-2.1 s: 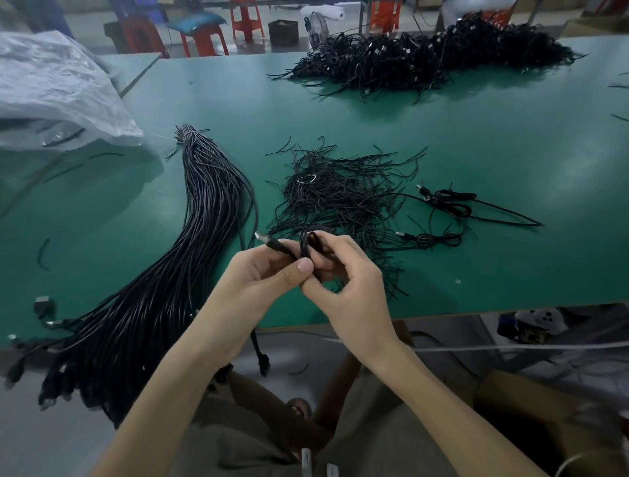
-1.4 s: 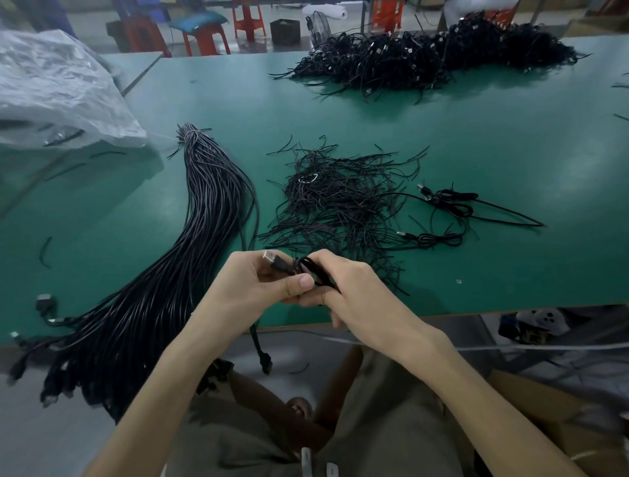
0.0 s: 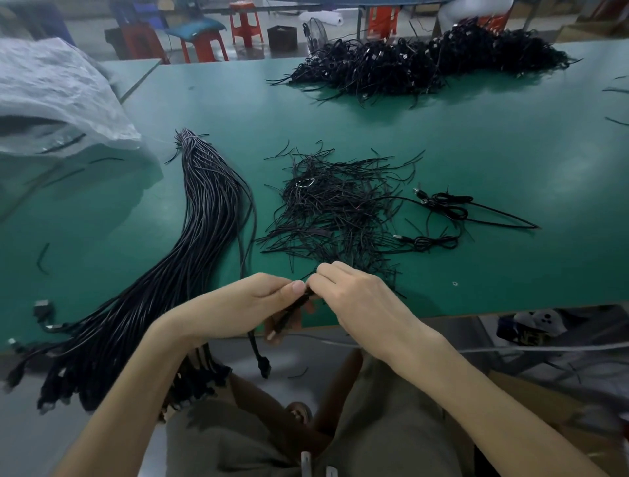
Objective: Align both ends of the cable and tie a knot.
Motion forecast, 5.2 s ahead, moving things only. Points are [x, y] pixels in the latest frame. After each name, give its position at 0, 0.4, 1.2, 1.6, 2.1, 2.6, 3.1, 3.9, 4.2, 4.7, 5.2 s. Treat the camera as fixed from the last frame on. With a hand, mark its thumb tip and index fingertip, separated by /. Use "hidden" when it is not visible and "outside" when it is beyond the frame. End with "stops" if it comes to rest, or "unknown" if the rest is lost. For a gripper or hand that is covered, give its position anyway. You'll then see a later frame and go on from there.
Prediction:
black USB cable: [297, 303] [315, 272] [255, 226] [283, 212] [286, 215] [289, 215] [307, 220] [290, 222] [297, 224] [300, 220] [304, 222]
black twist tie: hidden hidden hidden hidden hidden [326, 229] [306, 227] [291, 232] [289, 235] [295, 230] [294, 230]
left hand: [309, 281]/[304, 320] [312, 260]/[306, 291] [245, 232]/[249, 255] [278, 210]/[282, 230] [282, 214]/[288, 238] [285, 215]/[291, 239] [299, 222]/[306, 246] [281, 211]/[280, 243] [285, 214]/[279, 249] [281, 206]/[284, 253] [289, 212]/[283, 250]
right hand: [340, 291]/[312, 288] [334, 277]/[311, 267] [343, 252]/[347, 253] [347, 251]/[349, 246] [324, 279]/[323, 264] [326, 231]/[328, 230] [305, 223]/[322, 226] [292, 238]/[313, 226] [290, 236]/[301, 216] [297, 229]/[310, 210] [295, 233]/[300, 212]

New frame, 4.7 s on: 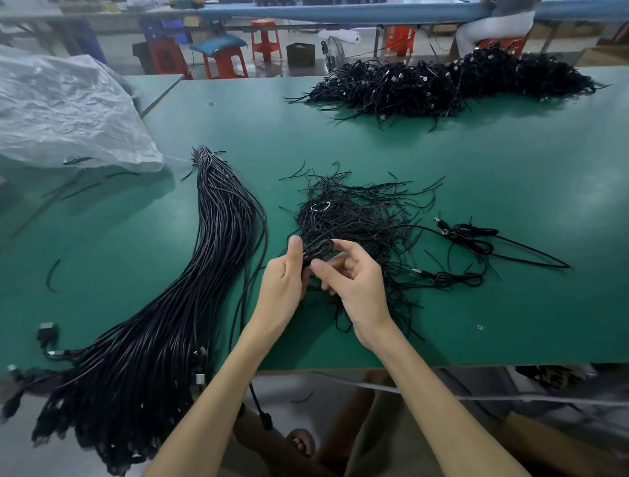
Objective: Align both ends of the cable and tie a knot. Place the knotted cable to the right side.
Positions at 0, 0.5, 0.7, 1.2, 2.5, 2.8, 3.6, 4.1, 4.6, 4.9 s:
black USB cable: [316, 252] [320, 254] [318, 257] [309, 255] [315, 256] [317, 270] [335, 226] [332, 264] [347, 262] [346, 258]
black twist tie: [310, 262] [308, 262] [305, 261] [303, 266] [321, 250] [325, 257] [333, 237] [339, 264] hidden hidden
left hand: [296, 236]/[297, 286] [304, 242]/[296, 283] [303, 245]/[315, 282] [293, 249]/[289, 283] [300, 270]/[307, 222] [301, 267]/[325, 218] [323, 226]/[305, 249] [305, 245]/[322, 245] [332, 243]/[329, 258] [335, 241]/[317, 270]
right hand: [312, 262]/[326, 241] [309, 265]/[316, 243] [304, 267]/[306, 247] [305, 269]/[307, 271] [326, 246]/[333, 258] [332, 256]/[335, 266] [340, 238]/[343, 253] [350, 266]/[352, 273] [341, 263]/[352, 282] [345, 260]/[349, 278]

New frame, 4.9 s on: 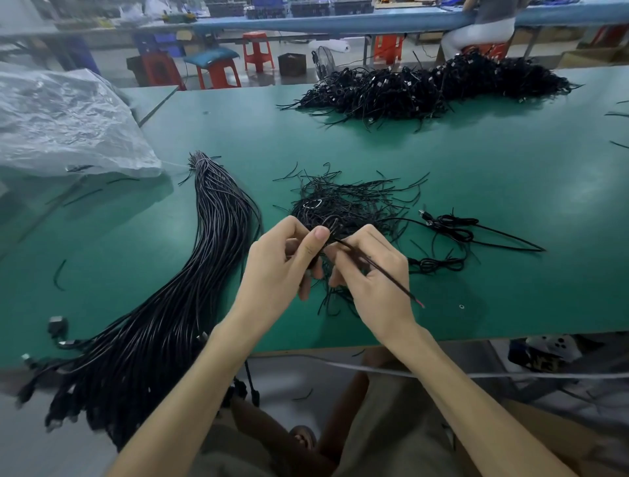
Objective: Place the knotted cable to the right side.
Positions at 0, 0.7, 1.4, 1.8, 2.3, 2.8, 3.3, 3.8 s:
black USB cable: [330, 234] [340, 257] [401, 227] [430, 229] [436, 216] [445, 224] stops
black USB cable: hidden hidden hidden [254, 251] [295, 261] [334, 246] [313, 252] [300, 259]
left hand: [323, 226]/[308, 253] [334, 242]/[325, 270] [261, 263]/[245, 264] [257, 266]/[243, 280] [298, 247]/[300, 264] [305, 242]/[314, 253] [268, 213]/[289, 207] [252, 219]/[278, 224]
right hand: [334, 244]/[338, 261] [350, 256]/[359, 266] [403, 232]/[408, 221] [433, 236]/[444, 229] [421, 232]/[437, 211] [371, 248]/[354, 246] [335, 296]/[332, 282] [317, 285]/[305, 301]

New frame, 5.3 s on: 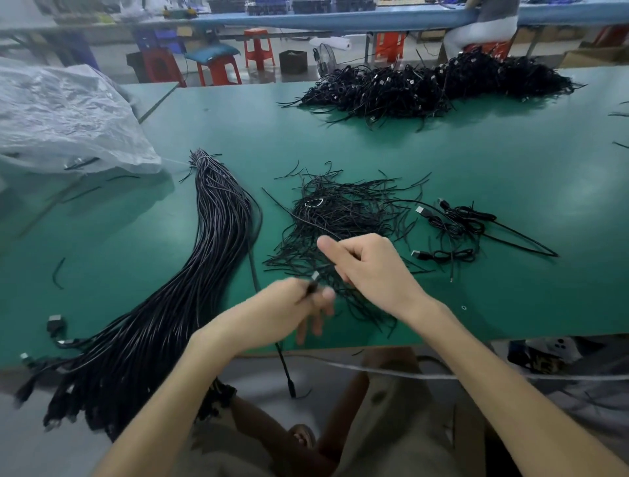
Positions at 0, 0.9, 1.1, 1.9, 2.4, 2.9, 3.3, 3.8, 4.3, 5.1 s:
black USB cable: [322, 275] [317, 265] [308, 251] [294, 265] [307, 257] [269, 252] [293, 255] [294, 271] [308, 272] [311, 279]
left hand: [332, 290]/[330, 314] [328, 279]/[333, 308] [304, 251]/[329, 247] [323, 266]/[308, 323] [307, 245]/[332, 246] [249, 214]/[263, 212] [257, 209]/[258, 234] [281, 229]/[291, 257] [298, 238]/[321, 265] [313, 253]/[329, 285]
right hand: [322, 238]/[355, 282] [328, 204]/[320, 256] [337, 202]/[313, 245] [348, 218]/[331, 225] [329, 219]/[312, 226] [317, 239]/[304, 239] [304, 245]/[300, 233] [279, 282]/[289, 248] [294, 280]/[296, 252] [300, 300]/[300, 262]

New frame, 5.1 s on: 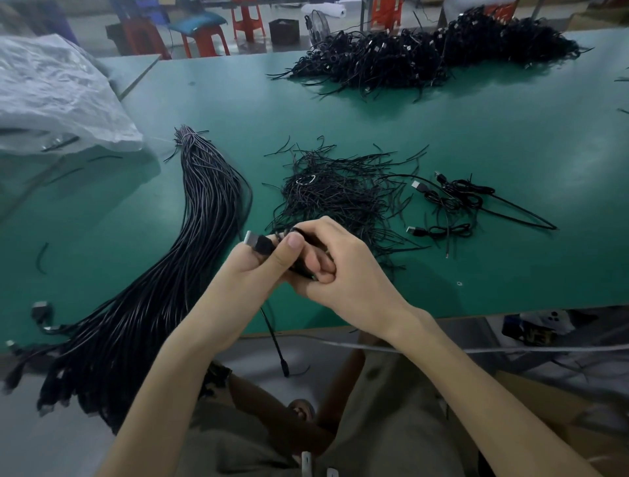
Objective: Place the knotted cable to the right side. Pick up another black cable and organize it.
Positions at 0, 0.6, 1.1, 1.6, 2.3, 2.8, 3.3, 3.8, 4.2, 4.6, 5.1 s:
black USB cable: [300, 258] [306, 246] [293, 254] [288, 276] [302, 267] [306, 252] [299, 226] stops
left hand: [300, 230]/[318, 264] [298, 243]/[301, 266] [299, 263]/[285, 254] [307, 272]/[305, 280] [296, 260]/[281, 287] [303, 248]/[296, 272] [296, 227]/[293, 253] [291, 229]/[290, 256] [290, 229]/[291, 255] stops
right hand: [290, 280]/[289, 240] [288, 273]/[299, 236] [327, 271]/[300, 231] [331, 270]/[315, 277] [321, 282]/[306, 257] [316, 254]/[305, 238] [367, 218]/[373, 215] [367, 212]/[370, 219] [355, 203]/[358, 204] [362, 223]/[364, 226] [366, 228]/[367, 229]

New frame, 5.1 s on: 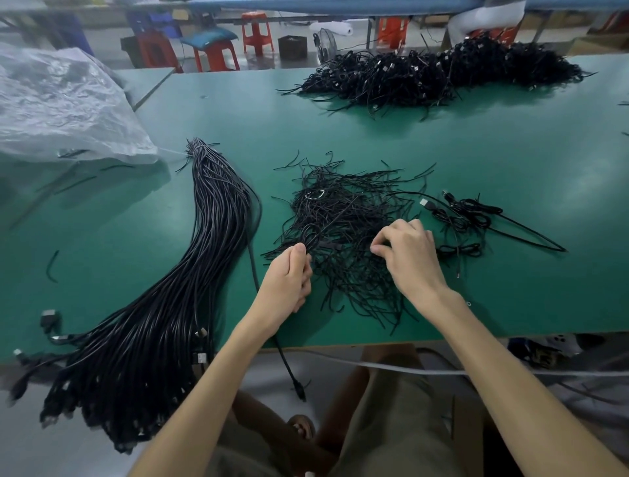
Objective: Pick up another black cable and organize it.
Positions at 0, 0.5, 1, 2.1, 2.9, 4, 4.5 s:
black USB cable: [309, 246] [310, 245] [312, 245] [308, 250] [318, 254] [307, 258] [325, 244]
black twist tie: hidden [375, 231] [366, 238] [315, 264] [307, 265] [315, 251] [334, 239]
left hand: [302, 245]/[305, 270] [304, 244]/[304, 272] [304, 245]/[304, 268] [299, 240]/[293, 273] [308, 248]/[302, 276] [300, 243]/[311, 278] [308, 253]/[314, 219]
right hand: [375, 244]/[376, 246] [377, 234]/[374, 233] [370, 234]/[367, 235] [312, 265]/[333, 259] [307, 270]/[307, 254] [320, 251]/[321, 254] [338, 238]/[343, 243]

